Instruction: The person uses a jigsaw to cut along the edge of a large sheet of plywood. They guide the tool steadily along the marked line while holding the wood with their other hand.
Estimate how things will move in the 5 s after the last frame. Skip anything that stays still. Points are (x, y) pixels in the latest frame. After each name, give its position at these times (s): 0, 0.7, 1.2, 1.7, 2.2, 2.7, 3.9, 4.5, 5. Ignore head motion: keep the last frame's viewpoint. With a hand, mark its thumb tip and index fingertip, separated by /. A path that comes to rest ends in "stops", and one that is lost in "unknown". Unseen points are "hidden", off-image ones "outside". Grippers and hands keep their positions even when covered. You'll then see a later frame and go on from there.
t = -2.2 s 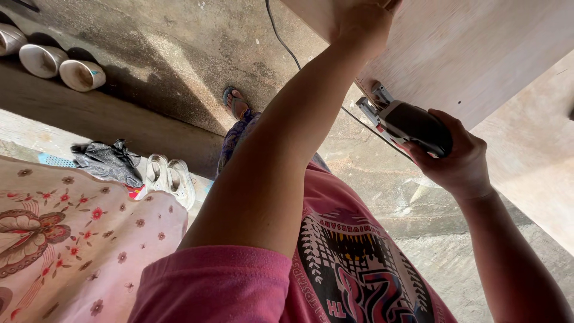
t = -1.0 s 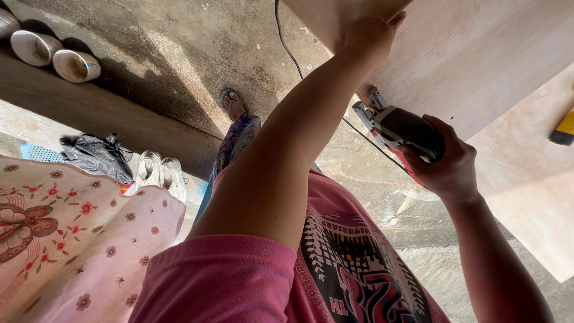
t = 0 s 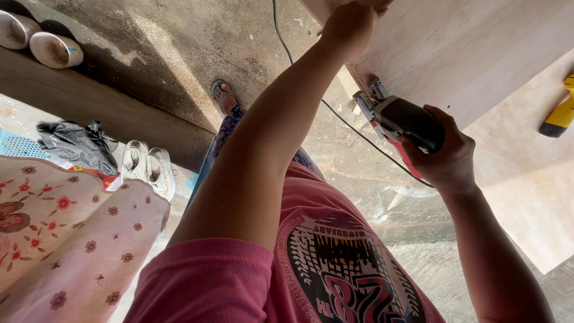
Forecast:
black and red corded jigsaw: (401, 123) (399, 120) (396, 124) (417, 157) (438, 166) (446, 168) (404, 132) (402, 129) (401, 124)
left hand: (355, 28)/(383, 7) (352, 26)/(383, 6) (349, 31)/(383, 7) (348, 38)/(340, 28) (362, 121)/(377, 111) (332, 76)/(334, 69) (346, 39)/(354, 33) stops
right hand: (404, 135)/(429, 109) (402, 131)/(426, 104) (394, 138)/(422, 109) (418, 172)/(444, 147) (434, 184)/(458, 159) (437, 185)/(464, 160) (404, 142)/(430, 115) (403, 140)/(428, 112) (401, 135)/(426, 106)

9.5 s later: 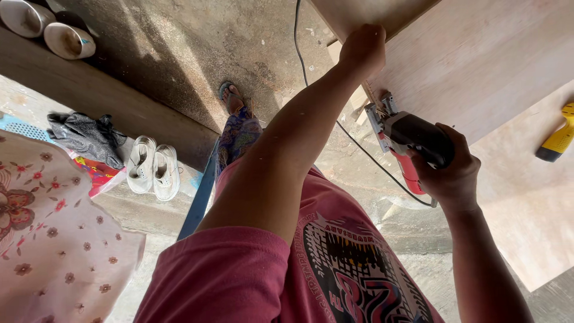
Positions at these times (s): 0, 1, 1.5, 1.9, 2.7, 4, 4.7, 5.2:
black and red corded jigsaw: (412, 140) (409, 141) (409, 142) (409, 140) (414, 132) (420, 116) (430, 115) (420, 117)
left hand: (369, 53)/(377, 48) (384, 61)/(375, 51) (385, 58)/(376, 41) (383, 60)/(375, 54) (380, 62)/(375, 51) (379, 68)/(373, 44) (377, 56)/(381, 36) (373, 65)/(427, 22)
right hand: (411, 151)/(440, 126) (415, 148)/(441, 124) (412, 146)/(439, 124) (412, 145)/(438, 122) (416, 144)/(442, 119) (413, 143)/(438, 109) (421, 136)/(445, 106) (412, 140)/(437, 110)

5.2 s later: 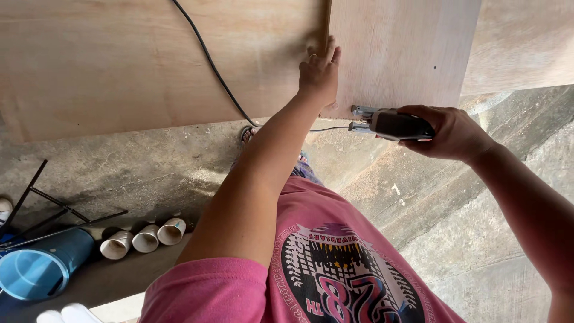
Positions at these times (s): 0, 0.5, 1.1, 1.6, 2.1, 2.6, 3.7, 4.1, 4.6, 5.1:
black and red corded jigsaw: (394, 125) (394, 131) (395, 134) (395, 133) (392, 132) (394, 132) (391, 131) (389, 132) (386, 131) (383, 130)
left hand: (333, 103)/(338, 47) (335, 110)/(340, 46) (330, 113)/(331, 81) (329, 112)/(332, 71) (327, 109)/(333, 69) (331, 110)/(338, 53) (335, 111)/(335, 63) (329, 108)/(334, 65) (334, 106)/(333, 64) (327, 107)/(330, 58)

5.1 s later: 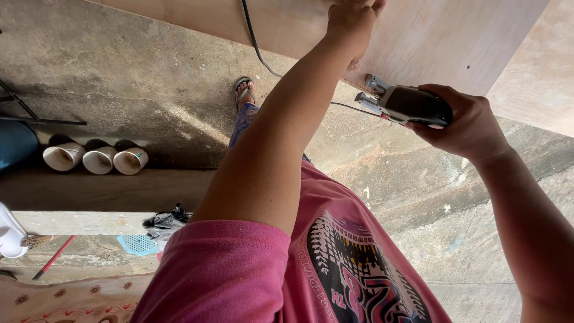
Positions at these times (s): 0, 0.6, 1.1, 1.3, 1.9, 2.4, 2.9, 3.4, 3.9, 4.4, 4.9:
black and red corded jigsaw: (406, 105) (404, 104) (402, 103) (403, 106) (401, 103) (398, 102) (403, 107) (401, 104) (398, 103) (397, 102) (394, 100)
left hand: (347, 70)/(371, 15) (345, 71)/outside (347, 73)/outside (346, 65)/outside (341, 67)/outside (343, 62)/outside (348, 73)/outside (349, 70)/outside (349, 74)/(381, 0) (348, 71)/outside (344, 53)/outside
right hand: (413, 124)/(420, 89) (409, 123)/(417, 88) (408, 122)/(416, 87) (409, 126)/(419, 90) (406, 121)/(414, 88) (404, 121)/(412, 88) (407, 125)/(416, 94) (405, 122)/(416, 89) (402, 120)/(413, 86) (400, 119)/(411, 85) (398, 118)/(407, 84)

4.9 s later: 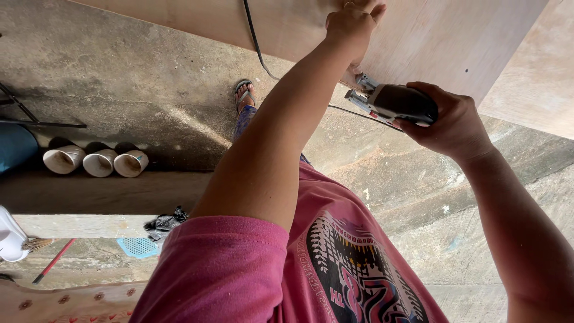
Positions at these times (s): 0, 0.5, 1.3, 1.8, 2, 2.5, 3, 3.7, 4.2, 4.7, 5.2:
black and red corded jigsaw: (394, 103) (395, 104) (391, 102) (386, 100) (387, 100) (399, 112) (407, 111) (408, 110) (414, 128) stops
left hand: (344, 56)/(383, 3) (357, 66)/(384, 8) (356, 65)/(385, 6) (356, 66)/(386, 6) (357, 65)/(386, 6) (355, 66)/(386, 8) (356, 51)/(369, 16) (238, 169)/(234, 167) (324, 97)/(319, 88) (351, 75)/(347, 58) (360, 66)/(354, 45)
right hand: (398, 120)/(407, 87) (400, 121)/(408, 90) (396, 119)/(404, 86) (390, 118)/(398, 84) (392, 118)/(399, 83) (405, 134)/(413, 98) (411, 132)/(423, 97) (412, 133)/(423, 94) (418, 147)/(430, 114) (416, 140)/(428, 108) (416, 142)/(426, 109)

